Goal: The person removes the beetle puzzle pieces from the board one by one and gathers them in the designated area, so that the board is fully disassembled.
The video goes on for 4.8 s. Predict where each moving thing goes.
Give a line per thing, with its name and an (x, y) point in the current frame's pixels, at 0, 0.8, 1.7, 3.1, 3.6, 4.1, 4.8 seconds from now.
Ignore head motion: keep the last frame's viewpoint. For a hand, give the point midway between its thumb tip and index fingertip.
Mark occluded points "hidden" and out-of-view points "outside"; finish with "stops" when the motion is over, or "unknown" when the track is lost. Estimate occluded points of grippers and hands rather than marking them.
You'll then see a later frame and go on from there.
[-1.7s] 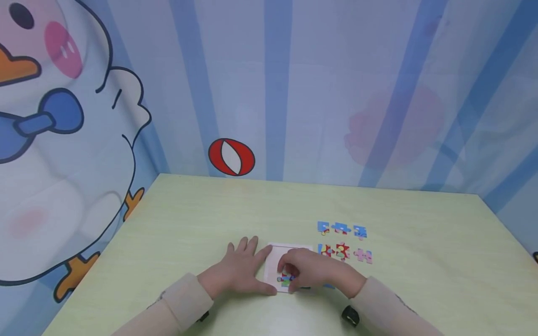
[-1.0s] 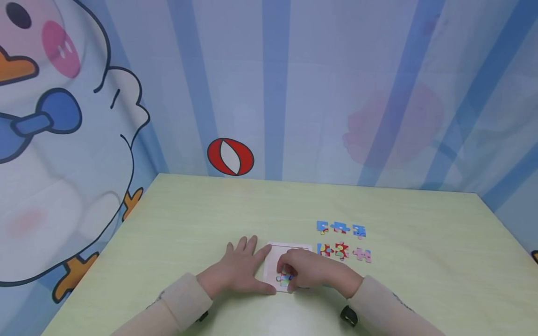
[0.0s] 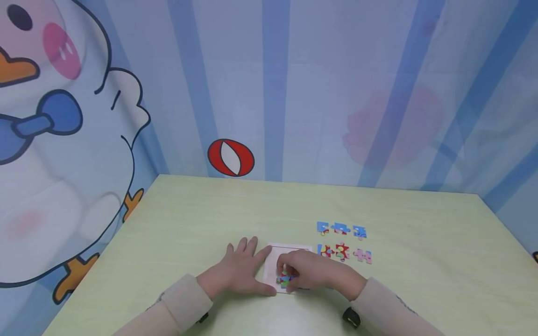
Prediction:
green multicolored edge puzzle piece: (286, 279) (295, 275) (336, 275) (349, 280) stops
right hand: (281, 274) (291, 263) (332, 263) (338, 269) (336, 261) (319, 254) (297, 261)

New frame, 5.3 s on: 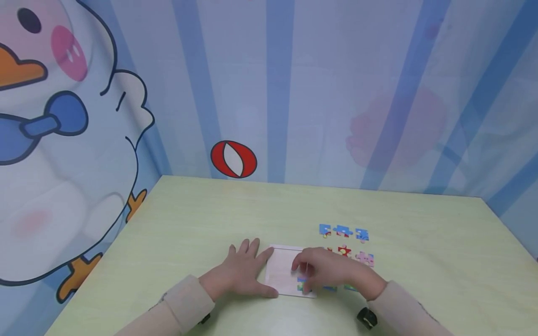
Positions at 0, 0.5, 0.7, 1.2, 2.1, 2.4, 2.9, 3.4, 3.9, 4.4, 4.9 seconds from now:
blue-green corner puzzle piece with pink tab: (302, 284) (303, 282) (303, 282) (303, 282) (305, 283) (306, 282) (308, 282) (325, 278) (353, 276) (371, 280) (379, 285)
right hand: (294, 272) (296, 275) (296, 276) (295, 277) (299, 274) (300, 269) (304, 266) (319, 263) (342, 261) (359, 265) (366, 269)

